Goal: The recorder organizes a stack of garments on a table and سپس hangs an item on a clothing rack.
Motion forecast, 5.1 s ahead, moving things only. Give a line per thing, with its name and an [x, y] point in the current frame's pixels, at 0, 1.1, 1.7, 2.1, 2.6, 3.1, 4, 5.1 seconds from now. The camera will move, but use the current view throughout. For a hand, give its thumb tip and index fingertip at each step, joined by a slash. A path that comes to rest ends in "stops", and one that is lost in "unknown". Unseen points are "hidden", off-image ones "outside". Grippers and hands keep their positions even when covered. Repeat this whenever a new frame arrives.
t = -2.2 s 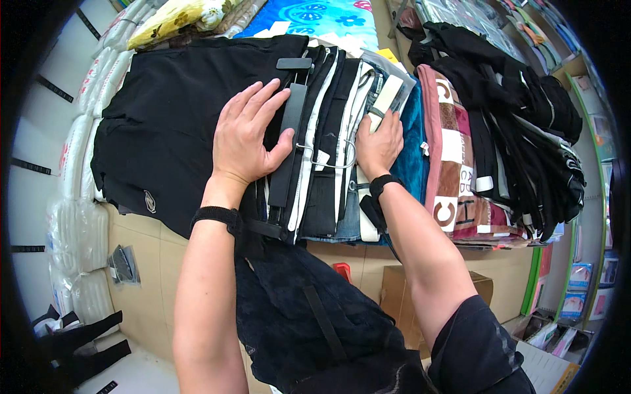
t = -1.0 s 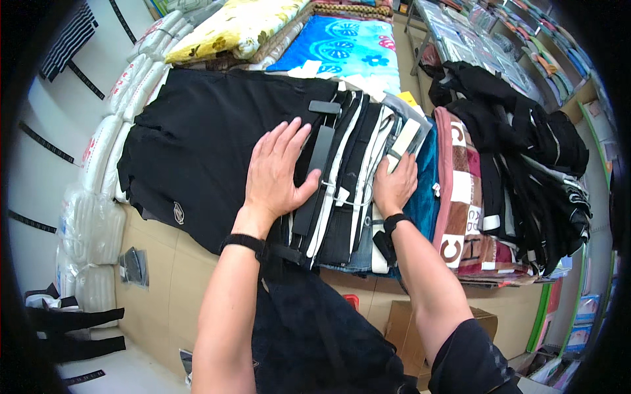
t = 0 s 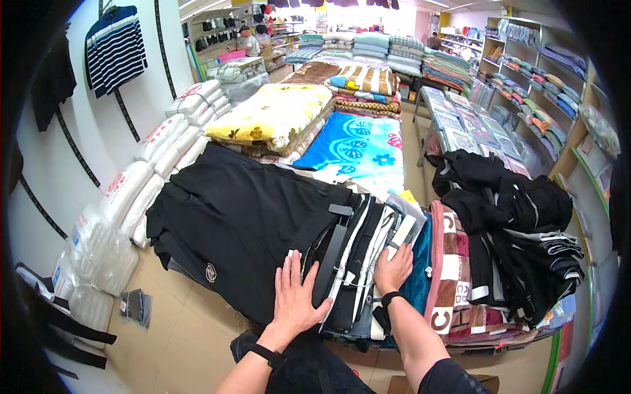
left hand: [328, 299]/[314, 262] [325, 296]/[316, 265] [325, 294]/[316, 266] [324, 297]/[317, 271] stops

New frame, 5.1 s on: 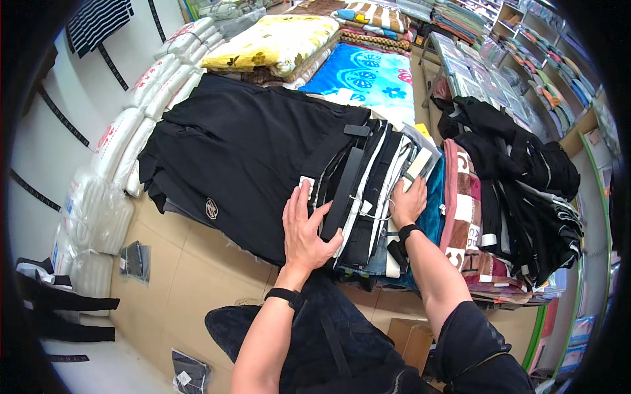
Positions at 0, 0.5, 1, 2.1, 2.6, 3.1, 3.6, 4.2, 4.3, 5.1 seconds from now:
black pants on a clip hanger: [252, 150] [252, 150] [247, 148] [242, 154] [236, 153] [239, 153] [247, 154] [201, 133] [185, 131] [47, 214]
left hand: [337, 230]/[329, 204] [332, 229]/[323, 212] [333, 228]/[321, 212] [332, 244]/[311, 226] [338, 248]/[321, 237] [336, 258]/[327, 242] [337, 270]/[336, 253] [311, 264]/[304, 239] [303, 253]/[291, 232] [54, 284]/[37, 276]
right hand: [400, 180]/[419, 176] [402, 173]/[402, 166] [327, 199]/[335, 204] [333, 192]/[335, 194] [347, 188]/[352, 193] [358, 196]/[360, 205] [369, 214]/[374, 219] [303, 182]/[310, 182] [278, 177]/[284, 174] [41, 240]/[38, 231]

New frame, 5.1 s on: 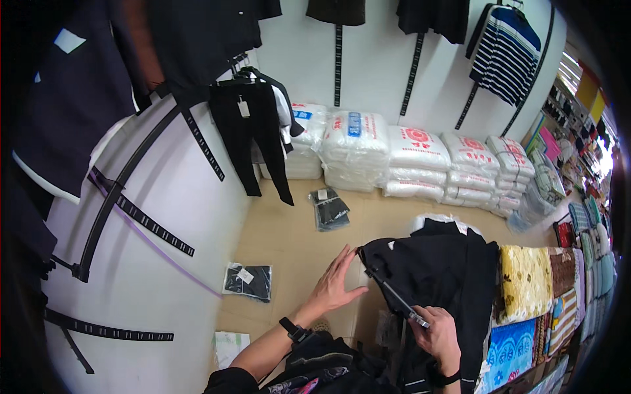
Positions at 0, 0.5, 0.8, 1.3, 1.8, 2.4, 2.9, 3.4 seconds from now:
black pants on a clip hanger: [414, 276] [358, 260] [311, 244] [300, 204] [287, 159] [270, 119] [264, 116] [254, 108]
left hand: [363, 286]/[352, 249] [311, 250]/[294, 222] [283, 236]/[274, 227] [252, 200]/[245, 199] [247, 162]/[243, 161] [250, 123]/[247, 123] [255, 110]/[250, 114] [233, 103]/[232, 105]
right hand: [414, 325]/[415, 310] [376, 257]/[371, 244] [352, 225]/[349, 218] [318, 179]/[323, 177] [302, 135]/[306, 136] [277, 111]/[279, 111] [268, 109]/[268, 105] [264, 102]/[260, 92]

